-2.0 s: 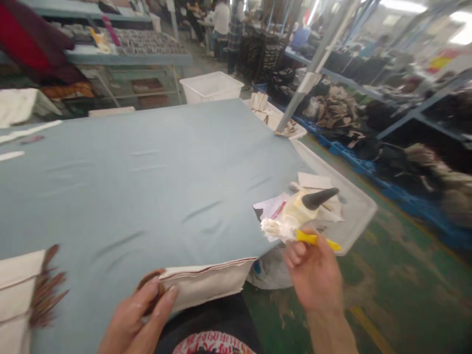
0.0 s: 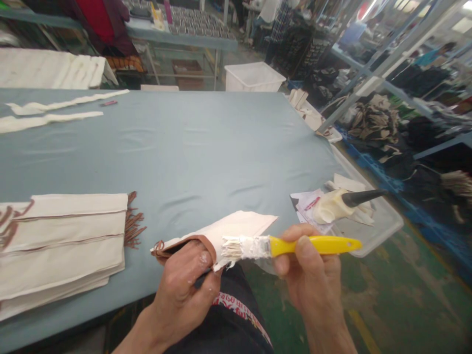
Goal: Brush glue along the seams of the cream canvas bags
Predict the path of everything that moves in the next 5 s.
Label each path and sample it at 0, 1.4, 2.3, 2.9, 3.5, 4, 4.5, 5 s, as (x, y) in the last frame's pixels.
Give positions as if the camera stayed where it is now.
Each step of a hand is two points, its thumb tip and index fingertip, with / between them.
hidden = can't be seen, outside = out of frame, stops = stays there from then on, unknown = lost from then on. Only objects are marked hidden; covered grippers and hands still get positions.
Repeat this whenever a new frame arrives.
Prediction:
yellow-handled glue brush: (291, 247) (294, 243) (299, 259) (292, 252) (311, 232) (342, 243) (345, 241) (347, 240)
cream canvas bag with brown trim: (218, 239) (225, 244) (231, 220) (228, 219) (227, 223) (258, 252) (264, 243) (282, 223)
left hand: (213, 258)/(222, 274) (217, 254)/(222, 274) (224, 252)/(237, 264) (224, 249)/(236, 258) (224, 233)/(228, 249) (244, 234)/(241, 244) (263, 218)/(248, 228) (312, 186)/(291, 187)
right hand: (300, 233)/(283, 240) (304, 242)/(289, 244) (309, 246)/(291, 254) (298, 236)/(286, 248) (320, 221)/(304, 229) (346, 244)/(325, 239) unknown

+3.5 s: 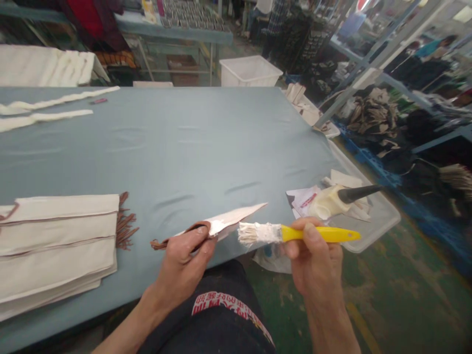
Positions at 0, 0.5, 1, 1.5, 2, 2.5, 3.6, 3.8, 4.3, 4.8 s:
yellow-handled glue brush: (298, 234) (324, 250) (324, 249) (325, 249) (355, 247) (306, 227) (304, 242) (314, 247) (337, 230) (398, 183)
cream canvas bag with brown trim: (214, 224) (241, 256) (242, 249) (252, 232) (251, 231) (245, 222) (243, 214) (234, 216) (240, 225) (245, 227)
left hand: (210, 235)/(215, 251) (225, 239)/(224, 248) (239, 223)/(229, 232) (275, 192)/(268, 189) unknown
right hand: (306, 223)/(291, 230) (327, 251)/(306, 244) unknown

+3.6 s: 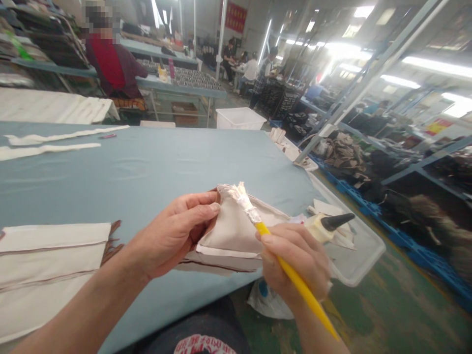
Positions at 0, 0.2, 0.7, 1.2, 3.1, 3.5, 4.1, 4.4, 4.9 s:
yellow-handled glue brush: (277, 251) (283, 255) (296, 242) (319, 211) (276, 273) (268, 261) (297, 245) (297, 251) (301, 259)
cream canvas bag with brown trim: (236, 231) (230, 233) (234, 238) (238, 242) (210, 243) (211, 242) (223, 256) (232, 258) (233, 255)
left hand: (238, 211)/(233, 214) (236, 210)/(235, 213) (235, 220)/(237, 221) (211, 239)/(227, 235) (205, 249)/(212, 262) (209, 247)/(220, 257) (216, 236)/(225, 235) (231, 239)/(233, 246) (238, 239)/(241, 236)
right hand: (265, 244)/(259, 241) (265, 243)/(259, 242) (277, 232)/(277, 224) (298, 198)/(290, 188) (262, 275)/(247, 275) (259, 260)/(244, 262) (295, 242)/(275, 245) (284, 249)/(268, 246) (278, 251)/(265, 245)

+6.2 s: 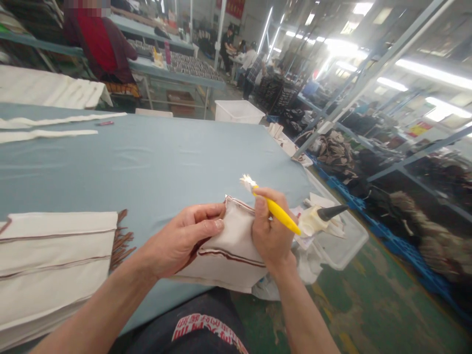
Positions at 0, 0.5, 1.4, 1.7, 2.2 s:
yellow-handled glue brush: (270, 205) (274, 191) (388, 281) (386, 285) (381, 303)
cream canvas bag with brown trim: (230, 246) (221, 241) (278, 272) (289, 290) (285, 286)
left hand: (234, 224)/(242, 220) (211, 252)/(214, 270) (277, 293)/(283, 316) (284, 298)/(290, 321) (287, 305)/(291, 330)
right hand: (261, 198)/(253, 193) (262, 181)/(257, 182) (380, 272)/(362, 286) (380, 278)/(365, 292) (373, 286)/(357, 302)

